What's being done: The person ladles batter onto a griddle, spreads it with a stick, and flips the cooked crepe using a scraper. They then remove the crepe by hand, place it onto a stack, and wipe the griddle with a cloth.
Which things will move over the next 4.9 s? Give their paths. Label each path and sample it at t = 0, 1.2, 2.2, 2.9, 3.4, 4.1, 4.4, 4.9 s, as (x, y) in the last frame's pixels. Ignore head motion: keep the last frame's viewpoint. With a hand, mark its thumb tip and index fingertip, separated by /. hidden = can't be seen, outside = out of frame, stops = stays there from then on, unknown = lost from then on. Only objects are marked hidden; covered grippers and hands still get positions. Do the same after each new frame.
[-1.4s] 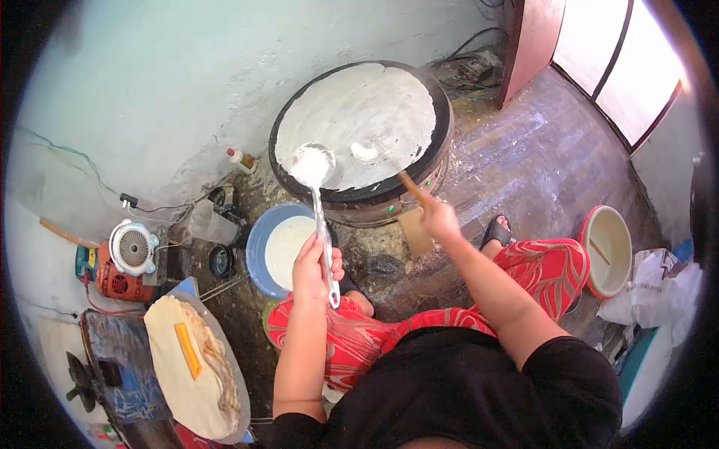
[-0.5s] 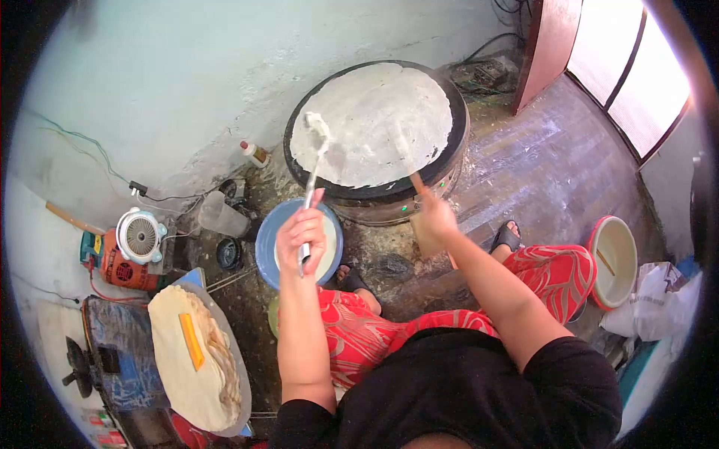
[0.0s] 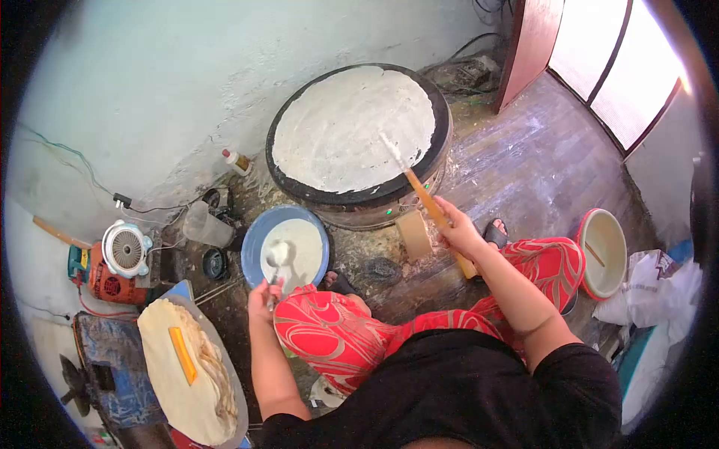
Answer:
metal ladle: (275, 273) (290, 280) stops
wooden spreading stick: (426, 199) (394, 130) (367, 159) (431, 185) (419, 183) (438, 185) (429, 193) (410, 193)
left hand: (264, 280)/(275, 279) (317, 181)/(326, 181) (320, 180)/(330, 178) (318, 187)/(330, 183) (322, 189)/(331, 185) stops
right hand: (441, 232)/(435, 201) (407, 148)/(404, 139) (400, 168)/(393, 165) (451, 216)/(448, 206) (447, 224)/(443, 210) (463, 237)/(462, 218) (457, 249)/(455, 230) (444, 236)/(439, 224)

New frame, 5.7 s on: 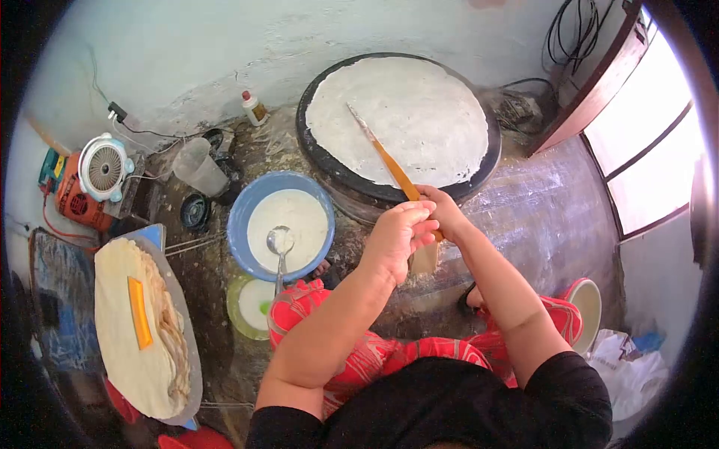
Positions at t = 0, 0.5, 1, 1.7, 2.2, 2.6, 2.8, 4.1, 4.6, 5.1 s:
wooden spreading stick: (394, 169) (374, 131) (385, 147) (312, 228) stops
orange scraper: (139, 312) (139, 312) (139, 312) (139, 312) (139, 312) (139, 305) (135, 308) (504, 120) (466, 70) (387, 45)
left hand: (422, 209)/(430, 206) (415, 202)/(423, 198) (409, 199)/(417, 194) (396, 191)/(405, 185) (167, 233)/(157, 224) (150, 325)/(140, 330) (145, 330)/(139, 334) (304, 277)/(283, 257) (308, 222)/(293, 217) (301, 211)/(290, 207)
right hand: (419, 197)/(411, 187) (395, 162)/(393, 152) (406, 175)/(400, 163) (340, 262)/(339, 241) (407, 308)/(404, 299) (408, 306)/(405, 299) (402, 306)/(399, 299) (508, 117)/(519, 111) (469, 65)/(477, 64) (402, 41)/(394, 30)

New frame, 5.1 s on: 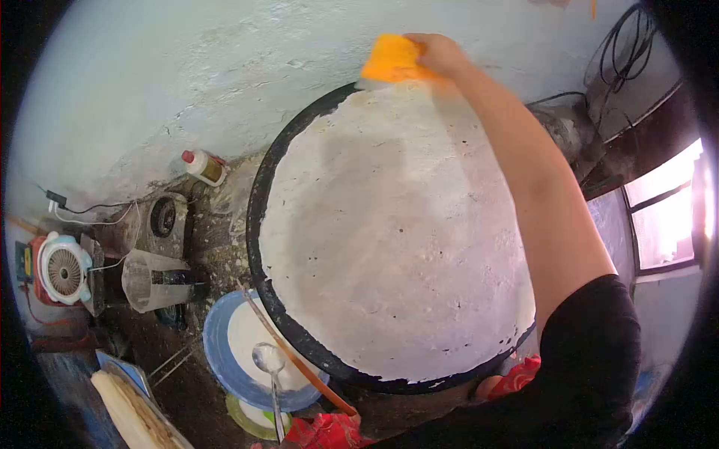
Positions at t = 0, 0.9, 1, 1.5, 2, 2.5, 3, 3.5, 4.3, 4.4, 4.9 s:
orange scraper: (395, 62) outside (487, 378) (525, 341) (465, 421) (424, 407) (414, 382) (384, 394) outside outside outside
large thin crepe: (395, 230) (395, 230) (395, 230) (395, 230) (395, 230) (429, 218) (433, 211) (455, 219) (445, 297) (432, 304) (348, 261)
left hand: outside outside outside outside (385, 404)/(394, 384) (409, 353)/(404, 344) (416, 320)/(408, 313) (456, 329)/(452, 321) (391, 429)/(389, 419) (386, 427)/(375, 415) (183, 272)/(179, 261)
right hand: (423, 58)/(408, 37) outside/(436, 439) (516, 382)/(530, 351) (528, 352)/(547, 331) (480, 427)/(498, 405) (440, 417)/(434, 413) (433, 396)/(431, 390) (393, 409)/(390, 402) outside/(505, 448) outside outside

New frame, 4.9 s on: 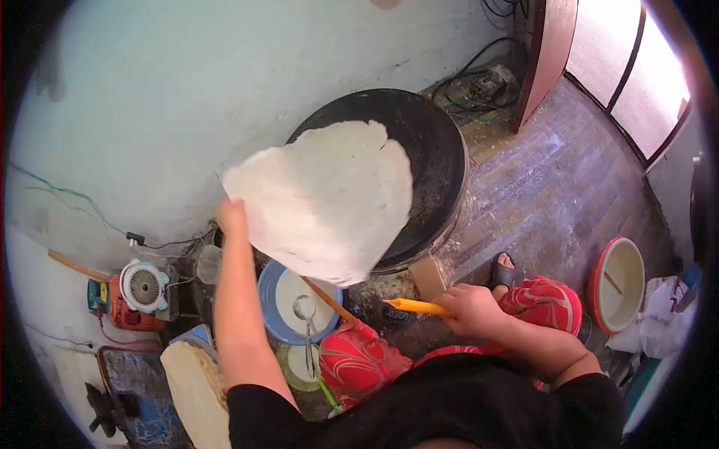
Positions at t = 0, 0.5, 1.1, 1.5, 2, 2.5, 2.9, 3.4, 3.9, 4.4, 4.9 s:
orange scraper: (420, 306) (418, 315) (425, 322) (426, 320) (428, 307) (454, 321) (456, 311) (429, 313) (218, 391) (277, 324) (324, 262)
large thin crepe: (324, 200) (303, 95) (370, 190) (368, 195) (369, 195) (361, 198) (349, 239) (325, 255) (145, 374) (205, 407) (207, 408)
left hand: (238, 202)/(236, 203) (354, 102)/(353, 100) (376, 291)/(380, 239) (341, 271)/(356, 239) (334, 276)/(339, 249) (331, 270)/(336, 261) (304, 293)/(307, 286) (223, 280)/(228, 273) (136, 432)/(127, 428) outside outside
right hand: (445, 317)/(437, 305) (445, 322)/(438, 313) (449, 328)/(446, 320) (449, 326)/(444, 318) (452, 319)/(445, 301) (461, 295)/(459, 279) (458, 282)/(478, 237) (425, 279)/(417, 270) (180, 364)/(166, 363) (230, 304)/(219, 290) (304, 265)/(312, 273)

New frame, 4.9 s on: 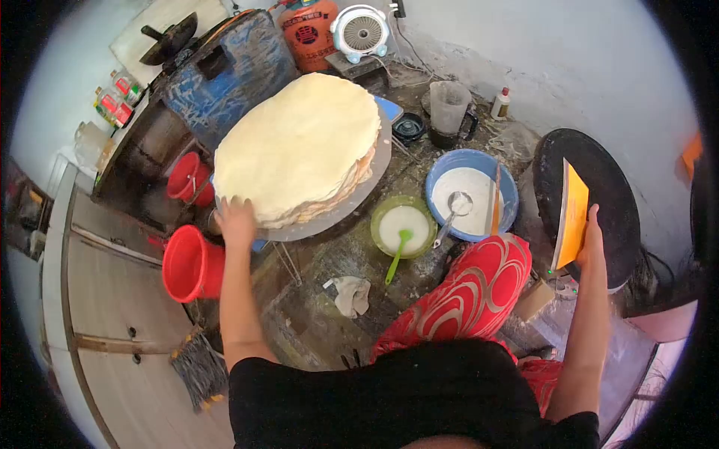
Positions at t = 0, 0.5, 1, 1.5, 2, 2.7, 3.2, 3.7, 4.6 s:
orange scraper: (571, 216) (422, 163) (321, 151) stops
white patterned cloth: (349, 295) (349, 295) (349, 295) (349, 295) (369, 288) (494, 316) (553, 437) (571, 440) (584, 447)
left hand: (247, 213)/(247, 199) (396, 196)/(399, 193) (293, 169)/(295, 171) (358, 313)/(357, 304) (355, 275)/(356, 270) (464, 318)/(489, 276) (477, 427)/(501, 415) outside/(550, 440) (560, 440)/(571, 439)
right hand: (585, 205)/(570, 211) (465, 210)/(459, 193) (562, 268)/(559, 261) (558, 297)/(552, 293) (557, 295)/(553, 290) (504, 326)/(484, 326) outside unknown

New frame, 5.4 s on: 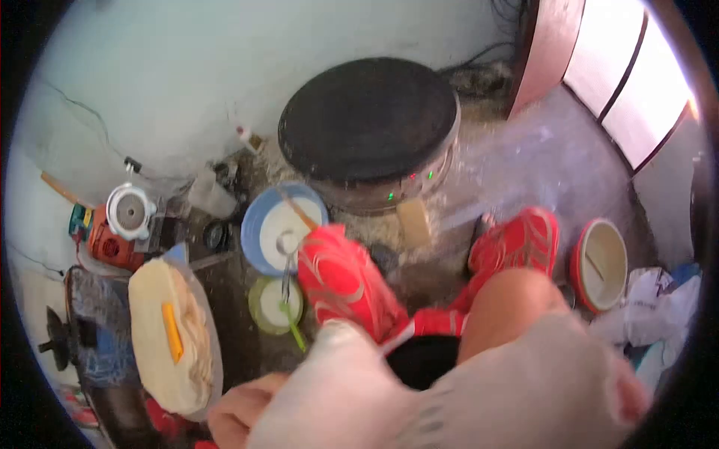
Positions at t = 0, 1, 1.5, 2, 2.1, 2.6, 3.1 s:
white patterned cloth: (449, 398) (453, 379) (445, 403) (334, 398) (312, 371) (290, 377) (297, 374)
left hand: (487, 422)/(516, 409) outside/(344, 439) (346, 426)/(363, 419) (251, 373)/(272, 347) (269, 379)/(272, 339) (283, 381)/(279, 370) (289, 337)/(281, 334)
right hand: (477, 443)/outside (507, 421)/(455, 448) (468, 436)/outside (327, 416)/(291, 406) (321, 400)/(287, 386) (326, 251)/(313, 253) (333, 252)/(343, 241)

